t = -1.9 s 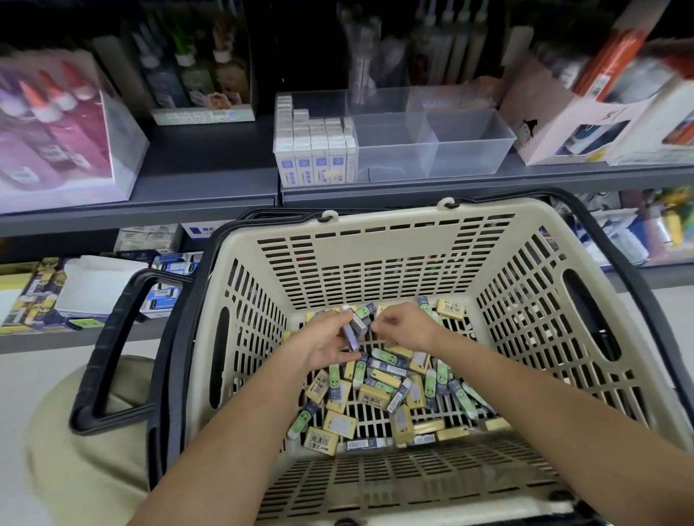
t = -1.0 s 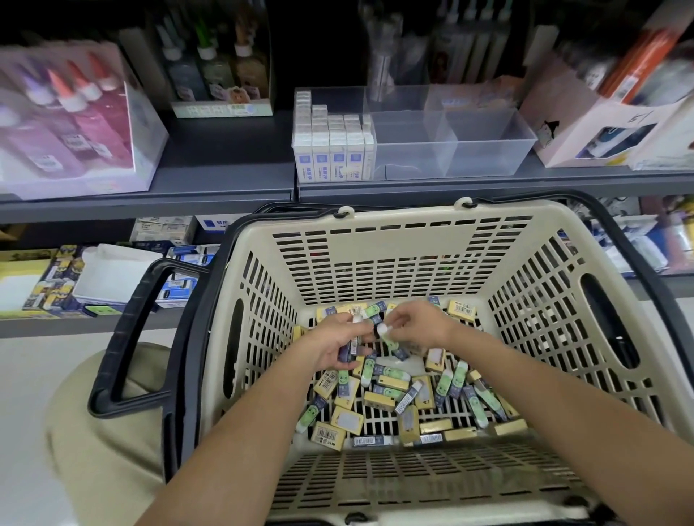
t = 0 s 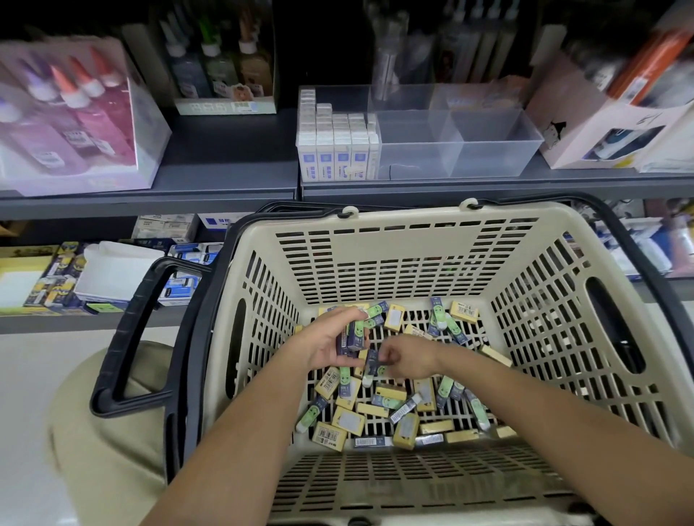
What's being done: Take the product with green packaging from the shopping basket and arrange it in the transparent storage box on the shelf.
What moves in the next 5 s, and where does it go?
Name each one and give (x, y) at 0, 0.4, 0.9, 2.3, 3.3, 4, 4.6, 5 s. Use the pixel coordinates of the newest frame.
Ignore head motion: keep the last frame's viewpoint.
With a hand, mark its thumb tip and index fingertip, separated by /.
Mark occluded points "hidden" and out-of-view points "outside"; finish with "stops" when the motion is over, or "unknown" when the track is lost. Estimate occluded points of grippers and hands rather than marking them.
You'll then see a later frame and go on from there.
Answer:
green and navy eraser: hidden hidden (370, 365) (421, 102) hidden (385, 156) stops
green and navy eraser: hidden hidden hidden hidden (362, 154) (398, 111) (386, 143) hidden
bunch of green and navy erasers: (352, 336) (364, 344) (345, 327) (340, 154) (345, 163) (336, 151) (347, 153) (347, 155)
left hand: (371, 318)/(366, 318) (388, 338)/(381, 329) (365, 317)/(354, 307) (367, 161)/(346, 142) (376, 169)/(359, 153) (360, 148)/(346, 142) (376, 156)/(362, 143) (380, 157)/(361, 153)
right hand: (385, 373)/(381, 367) (381, 332)/(382, 317) (364, 379)/(375, 351) (419, 104)/(422, 98) (368, 157)/(352, 145) (398, 100)/(399, 100) (390, 131)/(380, 135) (378, 150)/(362, 144)

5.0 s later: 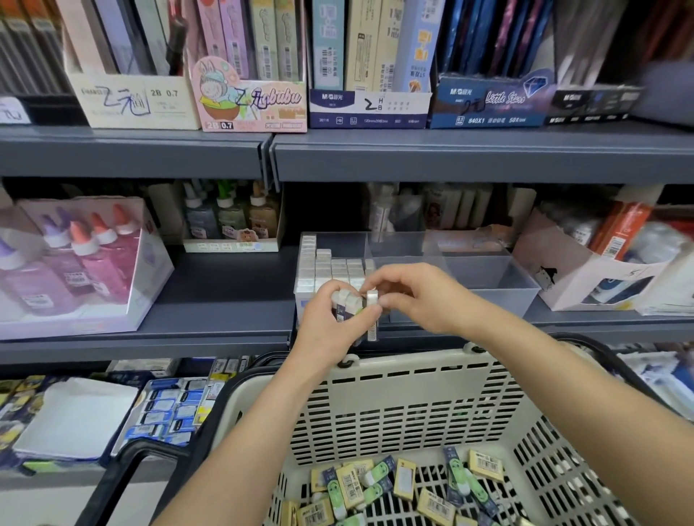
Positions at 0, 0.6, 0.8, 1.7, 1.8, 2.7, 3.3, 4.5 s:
green and navy eraser: (372, 312) (388, 272) (382, 283) hidden hidden hidden hidden hidden
green and navy eraser: hidden hidden hidden (390, 264) (396, 249) hidden hidden hidden
green and navy eraser: hidden hidden hidden hidden hidden (363, 298) (391, 253) hidden
green and navy eraser: hidden hidden hidden hidden hidden (343, 296) (336, 283) (411, 268)
left hand: (379, 306)/(360, 303) (369, 295)/(349, 295) (372, 299)/(350, 297) (362, 293)/(345, 285) (360, 291)/(342, 284) (363, 293)/(361, 293) (343, 292)/(352, 286) (323, 289)/(297, 263)
right hand: (377, 300)/(361, 294) (389, 265)/(391, 264) (389, 275)/(382, 275) (395, 242)/(394, 240) (400, 233)/(404, 235) (371, 269)/(365, 274) (396, 242)/(392, 241) (410, 260)/(413, 258)

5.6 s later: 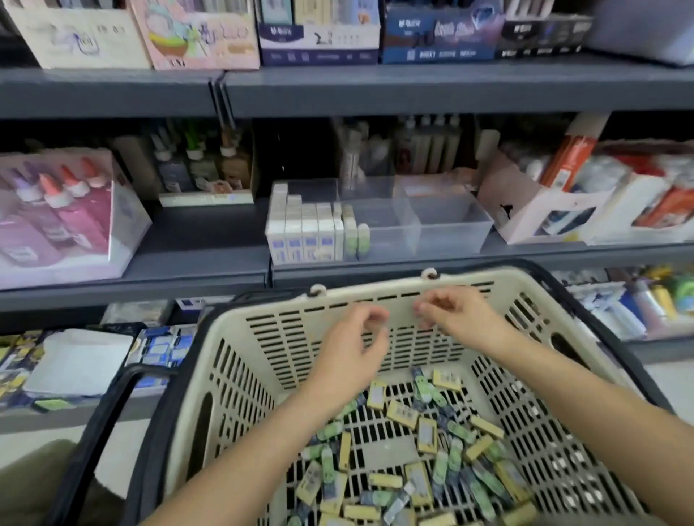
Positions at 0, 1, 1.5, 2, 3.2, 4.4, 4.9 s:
green and navy eraser: hidden (408, 390) (404, 386) (398, 382) (397, 307) hidden hidden
green and navy eraser: hidden hidden hidden hidden (358, 304) (303, 219) (313, 221)
left hand: (389, 329)/(393, 311) (352, 402)/(351, 386) (361, 416)/(360, 390) (369, 410)/(365, 391) (377, 316)/(377, 313) (325, 224)/(324, 233) (335, 229)/(333, 226)
right hand: (415, 307)/(409, 312) (408, 404)/(413, 383) (404, 402)/(412, 395) (399, 399)/(412, 395) (400, 319)/(402, 321) (355, 200)/(351, 204) (332, 217)/(328, 217)

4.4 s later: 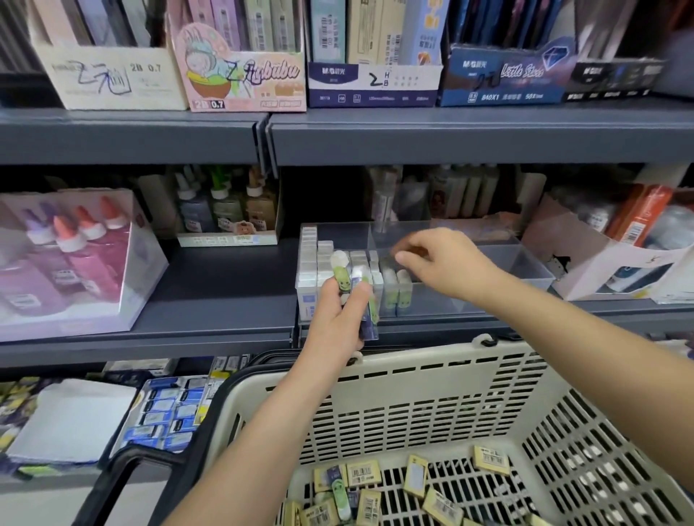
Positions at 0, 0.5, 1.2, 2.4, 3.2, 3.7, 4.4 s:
green and navy eraser: hidden (371, 287) (401, 230) hidden hidden hidden hidden
green and navy eraser: (342, 274) (355, 278) (365, 291) (380, 259) (399, 262) hidden hidden
green and navy eraser: hidden hidden hidden (372, 312) (373, 308) (381, 314) (402, 253)
left hand: (367, 282)/(366, 292) (380, 288)/(378, 285) (383, 295)/(390, 291) (382, 296)/(381, 287) (367, 287)/(369, 280) (370, 292)/(367, 284) (348, 298)/(355, 281)
right hand: (398, 253)/(392, 256) (376, 274)/(370, 273) (422, 218)/(417, 217) (394, 244)/(390, 244) (406, 253)/(397, 252) (384, 282)/(379, 284) (409, 239)/(405, 236)

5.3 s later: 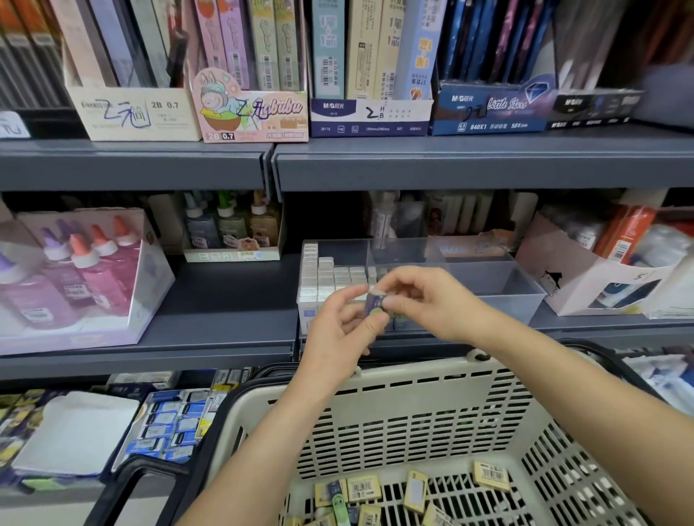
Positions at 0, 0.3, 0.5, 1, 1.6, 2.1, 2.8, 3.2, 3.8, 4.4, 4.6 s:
green and navy eraser: (375, 303) (381, 298) (376, 311) (425, 264) (414, 310) stops
green and navy eraser: hidden hidden hidden hidden hidden hidden hidden hidden outside (326, 519) (323, 524)
bunch of green and navy erasers: hidden hidden hidden hidden hidden hidden (338, 505) (343, 489) (366, 519) (326, 490) (323, 497)
left hand: (382, 314)/(371, 289) (368, 307)/(366, 296) (375, 314)/(377, 305) (333, 295)/(334, 279) (325, 311)/(307, 286) (382, 404)/(396, 392) (325, 523)/(329, 493) (352, 501)/(337, 507) (366, 494)/(373, 512) (342, 474)/(353, 490) (343, 463)/(350, 498)
right hand: (384, 296)/(377, 292) (395, 313)/(396, 297) (386, 312)/(382, 279) (423, 263)/(418, 252) (415, 313)/(407, 297) (450, 387)/(442, 345) outside outside outside/(357, 506) (350, 524)/(353, 497) (366, 516)/(372, 505)

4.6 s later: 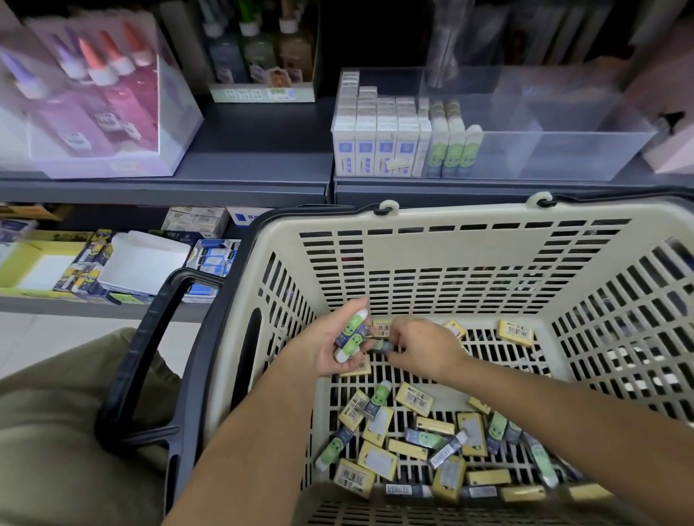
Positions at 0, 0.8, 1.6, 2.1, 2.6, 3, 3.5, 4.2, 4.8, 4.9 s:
green and navy eraser: (376, 400) (379, 398) (497, 252) (486, 94) (470, 125) hidden hidden hidden hidden hidden
green and navy eraser: (380, 346) (379, 339) (443, 251) (424, 142) (430, 138) (431, 135) (463, 108) (469, 123) hidden hidden
green and navy eraser: (350, 346) (359, 345) (417, 263) (406, 161) (410, 159) (412, 159) (412, 165) (405, 145) (417, 134) (430, 125)
bunch of green and navy erasers: (351, 326) (360, 321) (422, 214) (396, 118) (401, 114) (398, 114) (400, 127) (383, 109) stops
left hand: (372, 304)/(376, 329) (389, 324)/(375, 319) (465, 208)/(447, 202) (428, 98)/(413, 106) (436, 95)/(426, 108) (434, 93)/(425, 103) (436, 129)/(435, 120) (421, 108)/(418, 99) (421, 101)/(417, 95) (420, 101)/(415, 99)
right hand: (390, 348)/(396, 342) (391, 398)/(373, 373) (502, 242)/(500, 227) (497, 84)/(492, 82) (475, 119)/(462, 130) (465, 97)/(452, 106) (461, 106)/(482, 82) (470, 115)/(464, 118) (410, 146)/(430, 152) (427, 138)/(439, 137)

